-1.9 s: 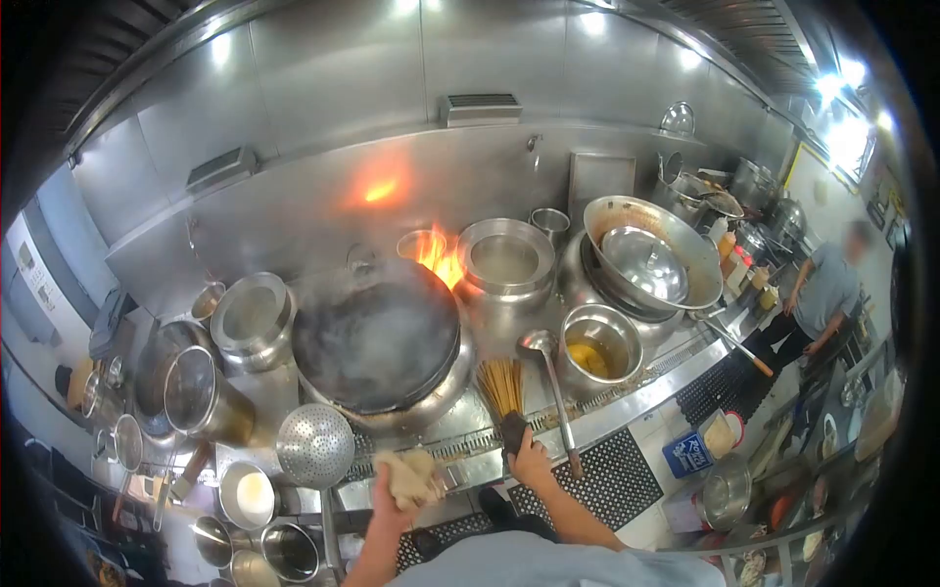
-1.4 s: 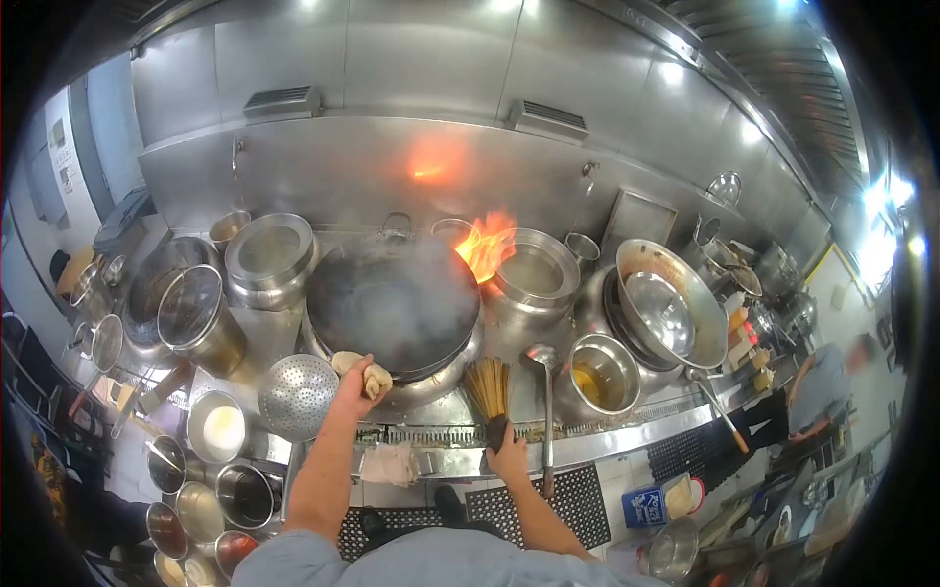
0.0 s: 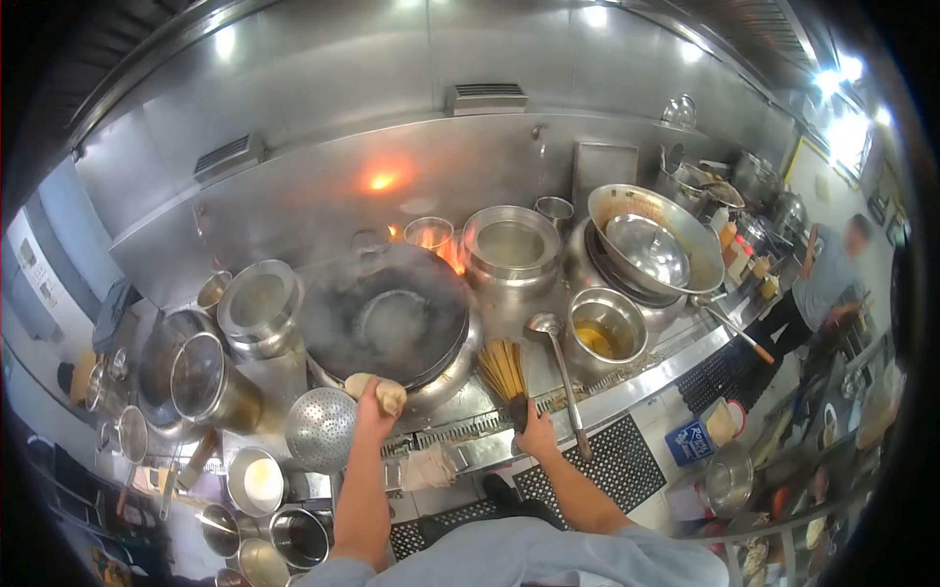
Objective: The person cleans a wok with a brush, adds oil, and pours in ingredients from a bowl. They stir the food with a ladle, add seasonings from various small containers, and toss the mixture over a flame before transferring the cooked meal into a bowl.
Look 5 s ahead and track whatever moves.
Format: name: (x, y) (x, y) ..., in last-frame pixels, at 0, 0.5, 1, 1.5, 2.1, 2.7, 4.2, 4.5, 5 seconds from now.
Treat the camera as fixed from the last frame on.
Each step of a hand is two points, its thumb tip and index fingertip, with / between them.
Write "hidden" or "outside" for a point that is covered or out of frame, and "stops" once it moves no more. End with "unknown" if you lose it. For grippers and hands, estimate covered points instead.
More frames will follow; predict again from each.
black wok: (385, 316) (387, 321) (387, 321) (387, 321) (387, 321) (373, 319) (386, 320) (378, 334) (392, 313)
bamboo wok brush: (510, 384) (512, 384) (509, 382) (513, 385) (470, 285) (407, 343) (401, 363) (490, 303) (477, 434)
beige cloth: (378, 392) (340, 328) (252, 116) (333, 345) (385, 436) (357, 395) (354, 391) (321, 403) (331, 357)
left hand: (376, 383)/(386, 383) (234, 359)/(235, 315) (281, 183)/(290, 119) (334, 204)/(339, 128) (356, 429)/(383, 421) (361, 383)/(363, 383) (358, 385)/(356, 385) (329, 393)/(315, 398) (337, 366)/(309, 346)
right hand: (516, 436)/(533, 398) (520, 436)/(534, 401) (518, 435)/(533, 398) (521, 435)/(535, 400) (510, 333)/(503, 299) (438, 349)/(427, 327) (426, 380)/(428, 368) (501, 359)/(507, 337) (479, 437)/(474, 449)

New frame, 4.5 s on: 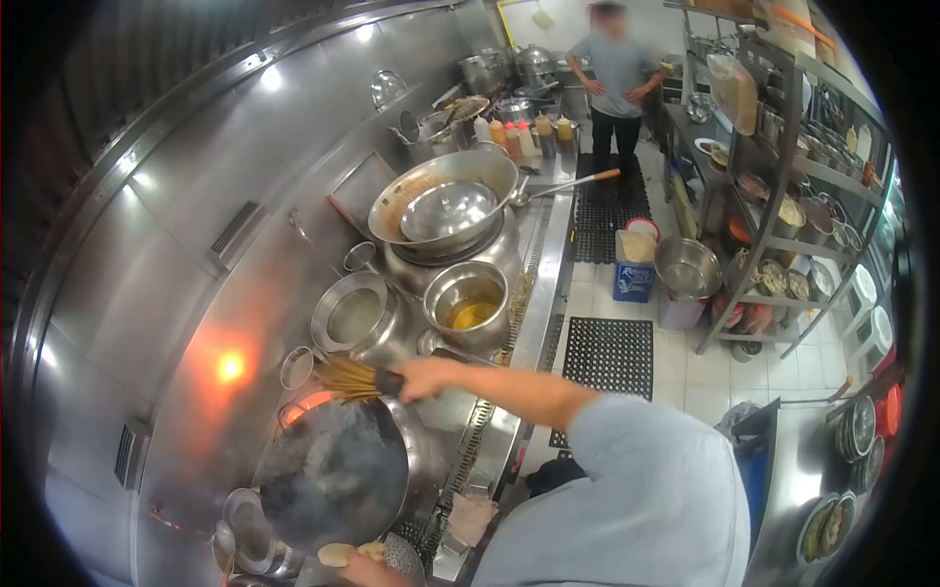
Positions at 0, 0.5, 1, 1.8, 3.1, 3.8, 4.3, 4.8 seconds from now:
black wok: (333, 473) (321, 451) (323, 435) (325, 457) stops
bamboo wok brush: (363, 380) (452, 469) (441, 478) (316, 339) (288, 377) (343, 492) (341, 458) (337, 336)
beige cloth: (350, 553) (311, 521) (344, 514) (368, 510) (375, 509) stops
left hand: (344, 543)/(344, 554) (319, 523)/(293, 528) (360, 516)/(313, 519) (359, 502)/(365, 503) (369, 500)/(369, 499) stops
right hand: (409, 407)/(399, 388) (456, 469)/(463, 479) (428, 474)/(432, 483) (351, 397)/(349, 346) (323, 403)/(305, 384) (368, 474)/(345, 465) (365, 445)/(344, 437) (375, 365)/(355, 329)

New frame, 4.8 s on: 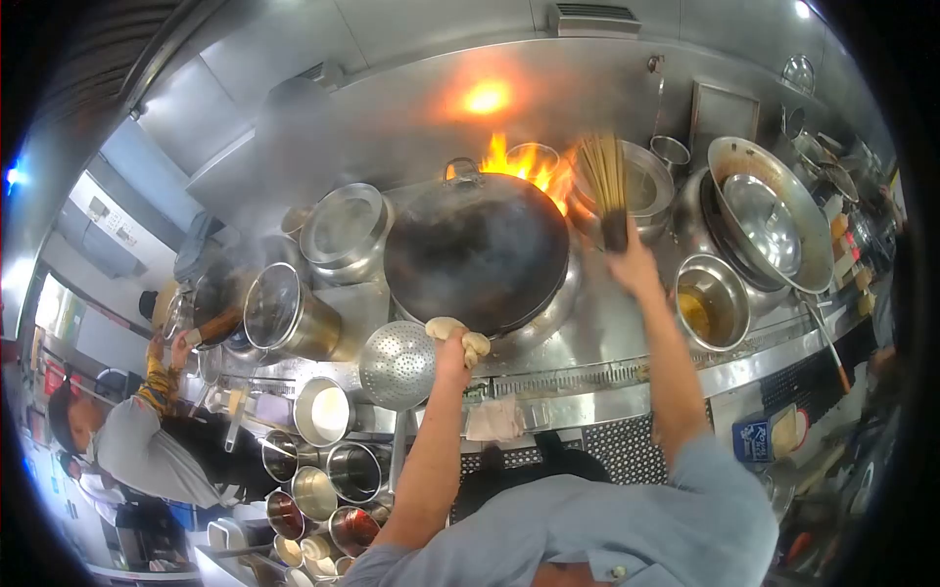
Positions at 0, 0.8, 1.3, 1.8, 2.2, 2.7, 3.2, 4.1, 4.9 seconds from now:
bamboo wok brush: (608, 194) (612, 354) stops
beige cloth: (458, 339) (329, 531) (495, 515) (594, 483) (556, 450) (562, 440) (565, 441) stops
long steel ladle: (654, 353) (654, 353) (654, 353) (654, 353) (654, 353) (654, 353) (652, 348) (648, 339) (665, 337)
left hand: (461, 326)/(465, 325) (327, 502)/(341, 461) unknown
right hand: (611, 257)/(632, 212) (761, 311)/(710, 286) unknown

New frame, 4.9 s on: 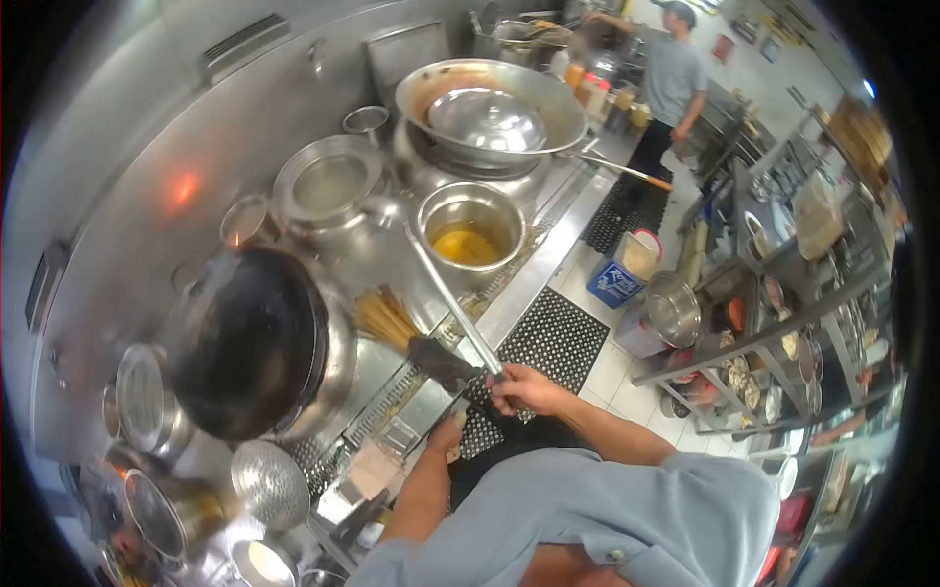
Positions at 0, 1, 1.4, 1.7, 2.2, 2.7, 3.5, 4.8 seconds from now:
beige cloth: (455, 431) (625, 485) (586, 499) (550, 521) (526, 506) (584, 516) (690, 576) outside
long steel ladle: (442, 292) (404, 430) (436, 320) (557, 225) (546, 237) (505, 202) (285, 313) hidden
left hand: (459, 425)/(457, 411) (620, 477)/(606, 483) (593, 487)/(588, 492) (550, 507)/(539, 514) (517, 487)/(510, 492) (576, 506)/(573, 509) outside outside
right hand: (492, 386)/(487, 378) (539, 449)/(536, 452) (554, 377)/(539, 384) (626, 287)/(605, 272) (586, 237)/(598, 241) (576, 208)/(582, 220) (352, 312)/(335, 301) outside

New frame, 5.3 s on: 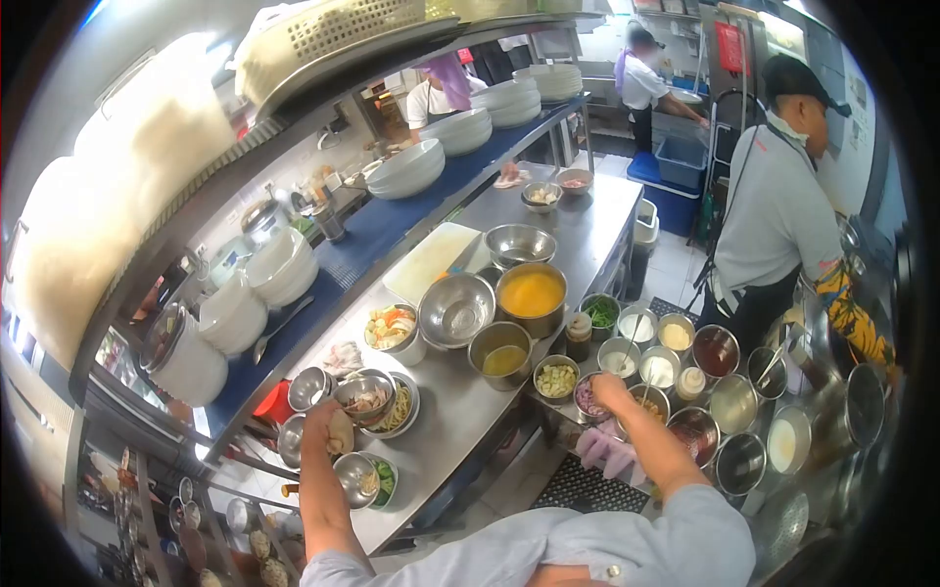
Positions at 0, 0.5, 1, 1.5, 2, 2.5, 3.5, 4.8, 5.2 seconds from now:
beige cloth: (338, 431) (342, 433) (348, 438) (489, 455) (595, 537) outside (723, 542) hidden hidden
small steel bowl: (364, 396) (356, 394) (356, 381) (531, 415) (663, 525) outside (740, 559) hidden hidden
handful of chopped red onion: hidden hidden (611, 387) (609, 355) (805, 539) hidden hidden hidden hidden
left hand: (336, 403)/(338, 407) (325, 403)/(332, 405) (334, 405)/(338, 405) (496, 426)/(497, 425) (633, 527)/(637, 523) outside (748, 537)/(745, 537) unknown
right hand: (596, 394)/(594, 386) (602, 386)/(601, 385) (605, 382)/(607, 382) (611, 353)/(611, 345) unknown

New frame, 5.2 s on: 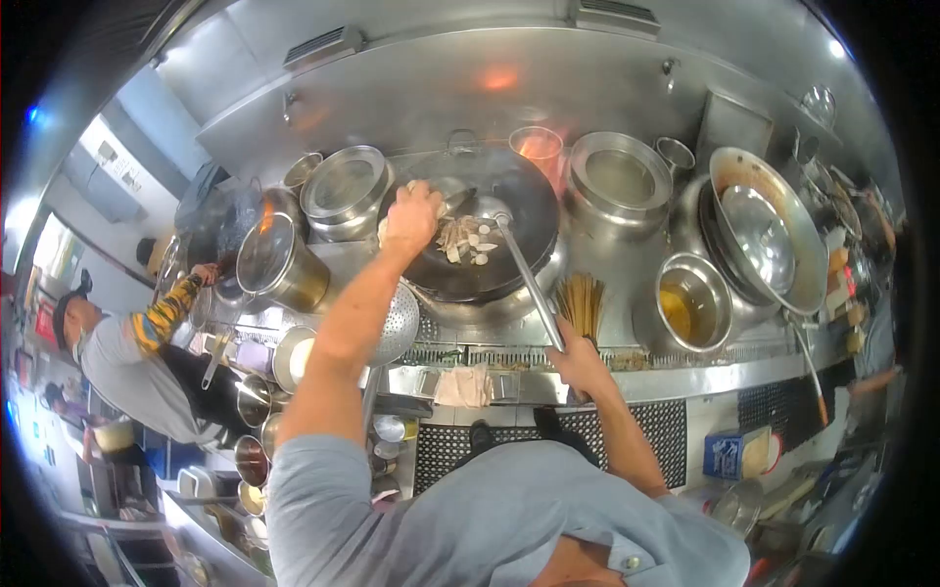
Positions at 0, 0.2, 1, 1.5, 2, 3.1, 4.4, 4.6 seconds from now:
beige cloth: (388, 230) (370, 283) (347, 508) (341, 424) (396, 480) outside outside outside
long steel ladle: (532, 286) (504, 240) (380, 192) (435, 202) (536, 288) (367, 408) (370, 442) (366, 441)
small steel bowl: (445, 200) (374, 222) (334, 451) (365, 371) (393, 416) outside hidden hidden
left hand: (430, 211)/(424, 198) (362, 256)/(349, 253) (329, 484)/(327, 482) (341, 395)/(342, 393) (381, 449)/(383, 443) outside outside/(462, 583) outside
right hand: (552, 350)/(557, 318) (529, 326)/(532, 296) (353, 184)/(350, 196) (447, 220)/(438, 220) (529, 345)/(530, 323) (420, 490)/(405, 481) (412, 474)/(406, 469) (413, 475)/(405, 469)

